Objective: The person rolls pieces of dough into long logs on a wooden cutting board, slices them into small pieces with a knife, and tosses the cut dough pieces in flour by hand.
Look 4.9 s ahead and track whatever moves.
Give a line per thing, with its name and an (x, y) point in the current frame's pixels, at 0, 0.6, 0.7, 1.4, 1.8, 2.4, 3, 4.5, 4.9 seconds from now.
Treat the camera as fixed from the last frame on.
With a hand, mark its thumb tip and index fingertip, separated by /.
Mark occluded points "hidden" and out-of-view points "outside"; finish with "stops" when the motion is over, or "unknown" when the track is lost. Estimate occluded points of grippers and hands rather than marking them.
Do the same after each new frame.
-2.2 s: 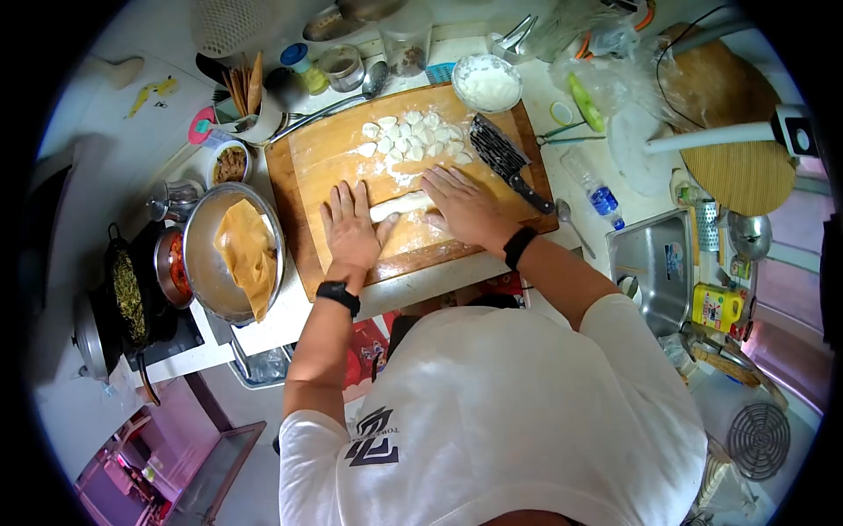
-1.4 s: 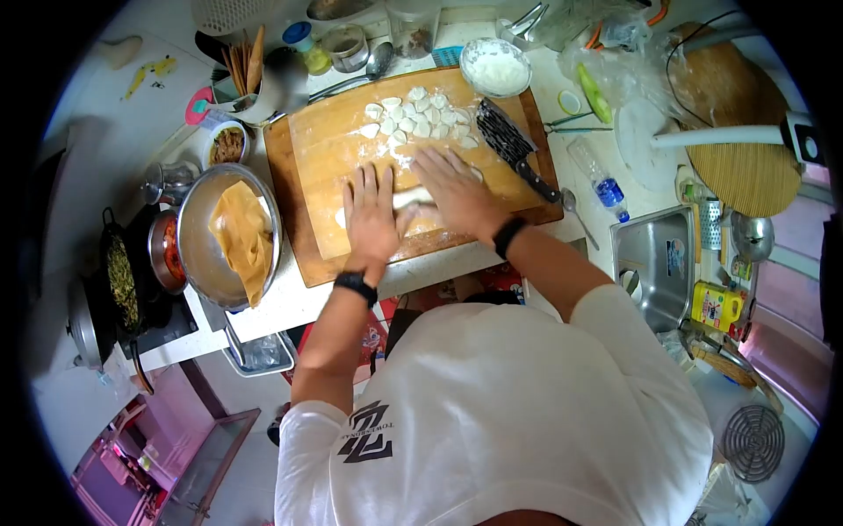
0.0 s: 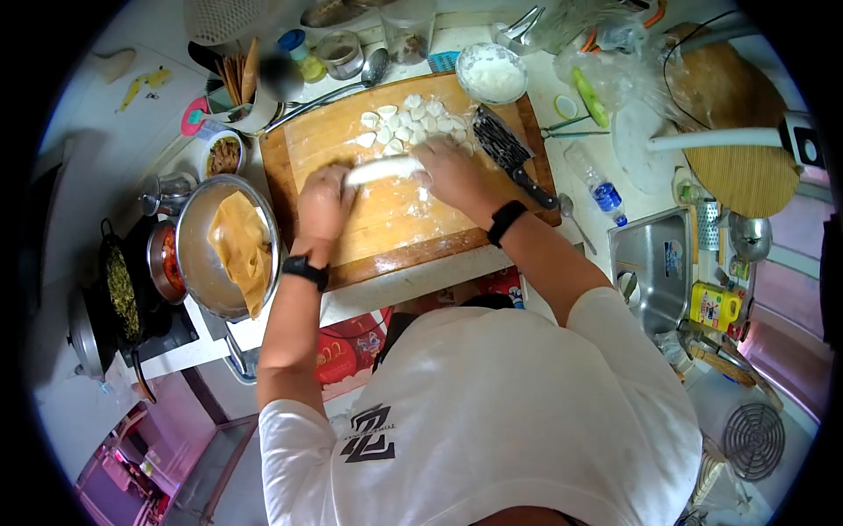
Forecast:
white dough log: (383, 168) (420, 220) (419, 219) (408, 194) (411, 215) (399, 218) hidden (422, 163) (402, 164)
left hand: (351, 186)/(347, 174) (411, 251)/(406, 217) (423, 254)/(410, 211) (399, 207)/(377, 168) (391, 244)/(372, 202) (382, 230)/(373, 217) (476, 154)/(450, 100) (493, 116)/(477, 128) (442, 107)/(424, 127)
right hand: (420, 174)/(419, 160) (427, 248)/(420, 215) (418, 257)/(416, 216) (434, 204)/(433, 162) (449, 228)/(446, 188) (394, 233)/(381, 209) (464, 139)/(439, 97) (381, 200)/(377, 164) (371, 191)/(376, 161)

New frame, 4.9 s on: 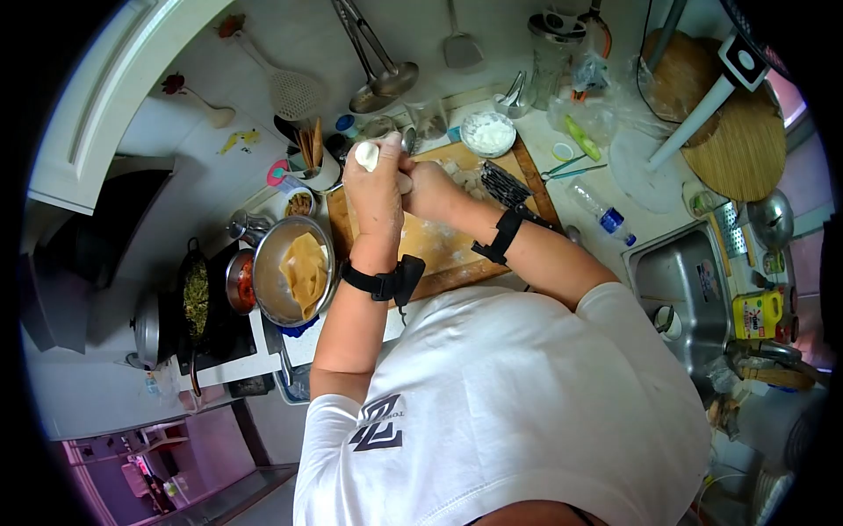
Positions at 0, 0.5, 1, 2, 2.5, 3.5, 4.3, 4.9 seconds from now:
white dough log: (391, 175) (395, 176) (370, 175) (374, 191) (377, 197) (372, 198) (413, 205) (400, 183)
left hand: (392, 133)/(390, 147) (366, 130)/(381, 142) (382, 145)/(381, 162) (327, 128)/(337, 164) (305, 143)/(319, 175) (327, 177)/(349, 163) (351, 140)/(386, 122) (395, 132)/(394, 153)
right hand: (380, 198)/(387, 184) (381, 196)/(384, 186) (376, 215)/(379, 204) (396, 220)/(406, 212) (428, 223)/(428, 210) (357, 213)/(351, 195) (366, 142)/(365, 111) (384, 211)/(380, 197)

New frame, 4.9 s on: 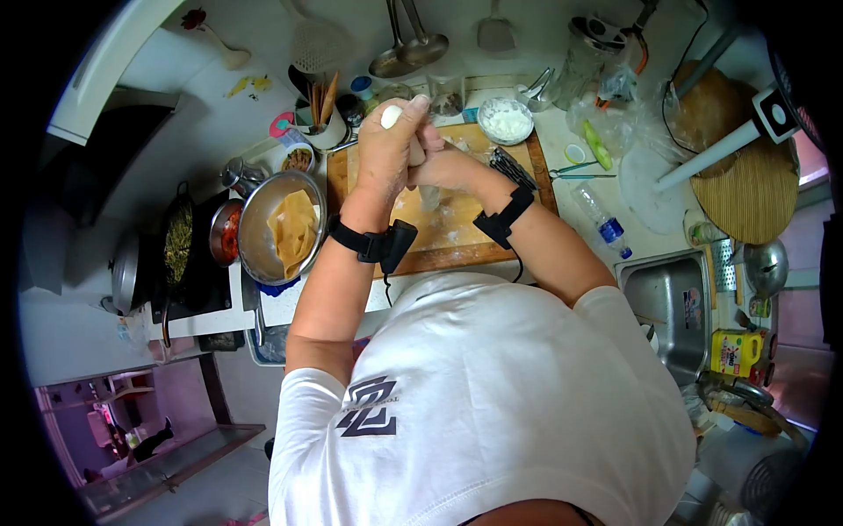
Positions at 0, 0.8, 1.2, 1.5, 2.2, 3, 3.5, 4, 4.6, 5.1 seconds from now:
white dough log: (415, 151) (402, 159) (388, 145) (383, 143) (366, 168) (438, 218) (436, 222) (433, 220) (419, 210) (406, 197)
left hand: (423, 97)/(417, 119) (370, 74)/(375, 116) (342, 78)/(364, 96) (377, 104)/(382, 123) (302, 109)/(307, 143) (445, 247)/(436, 209) (426, 261)/(414, 222) (415, 254)/(399, 216) (394, 226)/(383, 216) (395, 168)/(400, 172)
right hand: (392, 178)/(390, 162) (389, 184)/(385, 159) (390, 182)/(397, 176) (391, 195)/(389, 180) (431, 198)/(429, 181) (439, 242)/(442, 205) (464, 243)/(465, 209) (467, 237)/(467, 204) (413, 224)/(406, 202) (403, 222)/(405, 206)

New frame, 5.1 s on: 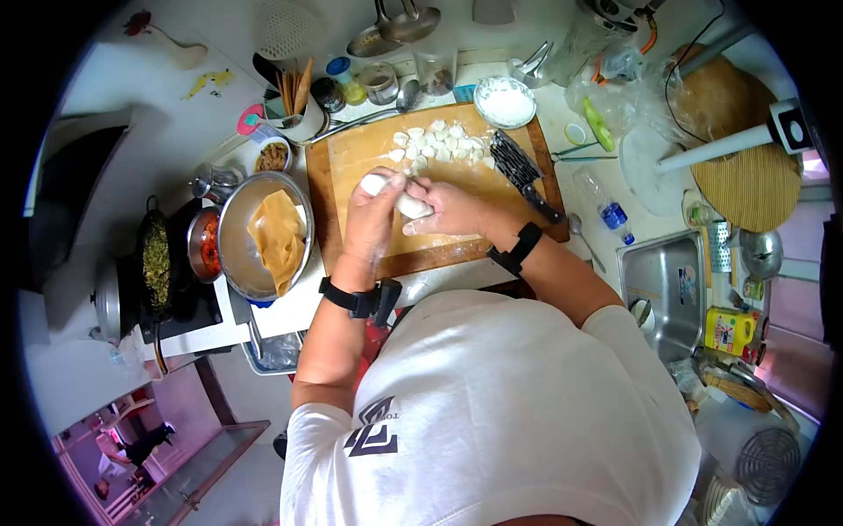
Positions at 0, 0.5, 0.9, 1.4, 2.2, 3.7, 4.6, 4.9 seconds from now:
white dough log: (410, 205) (437, 196) (432, 188) (442, 178) (393, 169) (428, 156) (385, 146) (395, 145)
left hand: (397, 177)/(403, 180) (466, 157)/(456, 163) (452, 135)/(443, 165) (488, 189)/(480, 179) (445, 181)/(431, 177) (369, 174)/(411, 190) (341, 127)/(356, 92) (409, 130)/(407, 112)
right hand: (407, 232)/(405, 210) (411, 224)/(405, 199) (404, 217)/(401, 193) (420, 215)/(402, 172) (403, 238)/(385, 172) (441, 127)/(427, 115) (374, 159)/(361, 101) (396, 116)/(377, 84)

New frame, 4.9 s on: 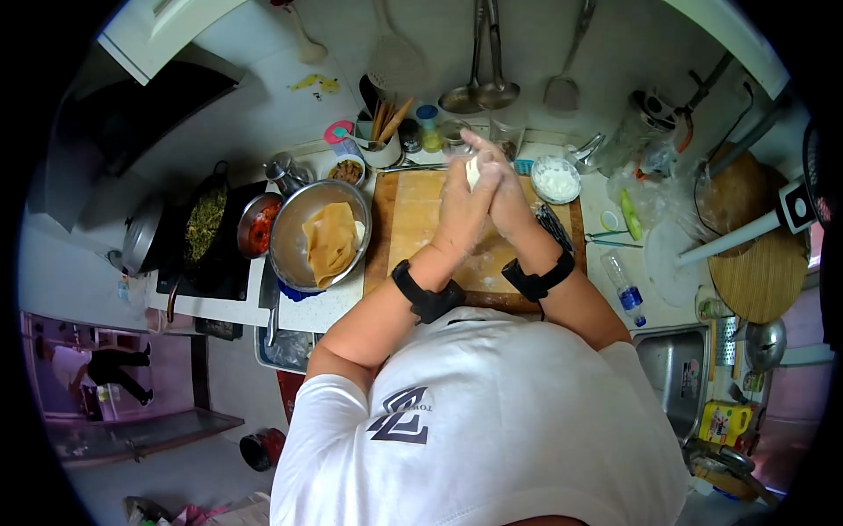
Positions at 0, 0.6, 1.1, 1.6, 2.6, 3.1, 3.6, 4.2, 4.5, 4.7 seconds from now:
white dough log: (473, 178) (476, 207) (471, 213) (465, 251) (476, 242) (474, 258) (471, 261) (474, 246) (473, 265) (472, 250)
left hand: (487, 168)/(486, 158) (493, 145)/(484, 169) (450, 117)/(452, 156) (401, 209)/(411, 225) (468, 251)/(459, 218) unknown
right hand: (481, 155)/(471, 129) (452, 223)/(450, 206) (456, 243)/(462, 231) (511, 270)/(515, 257) (501, 257)/(506, 227) (514, 268)/(513, 255) (509, 260)/(509, 253) (496, 266)/(501, 234) (498, 286)/(501, 255) (499, 263)/(500, 238)

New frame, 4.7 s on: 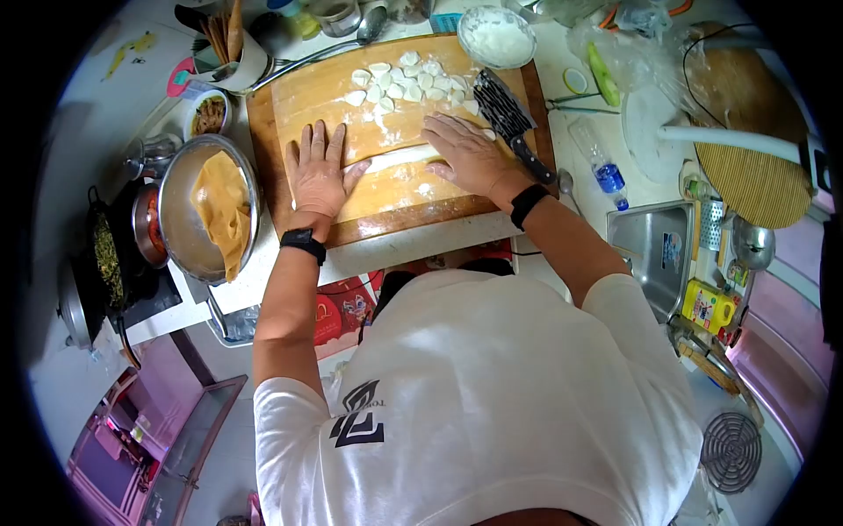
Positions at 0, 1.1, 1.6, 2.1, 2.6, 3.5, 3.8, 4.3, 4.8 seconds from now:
white dough log: (394, 158) (403, 187) (399, 171) (402, 173) (401, 171) (383, 169) (383, 172) (381, 177) (370, 177)
black-handled cleaver: (508, 120) (508, 120) (508, 120) (531, 127) (511, 170) (490, 162) (488, 153) (475, 163) (468, 174)
left hand: (364, 162)/(341, 126) (388, 227)/(368, 187) (372, 194)/(345, 160) (473, 157)/(470, 141) (476, 145)/(474, 138) (458, 138)/(455, 130) (453, 151)/(450, 140) (452, 160)/(452, 148) (439, 149)/(436, 139)
right hand: (434, 166)/(428, 133) (450, 215)/(450, 172) (492, 183)/(503, 148) (539, 163)/(547, 145) (521, 207)/(528, 192) (494, 194)/(503, 181) (493, 182)/(502, 177) (479, 196)/(492, 192) (474, 200)/(485, 194)

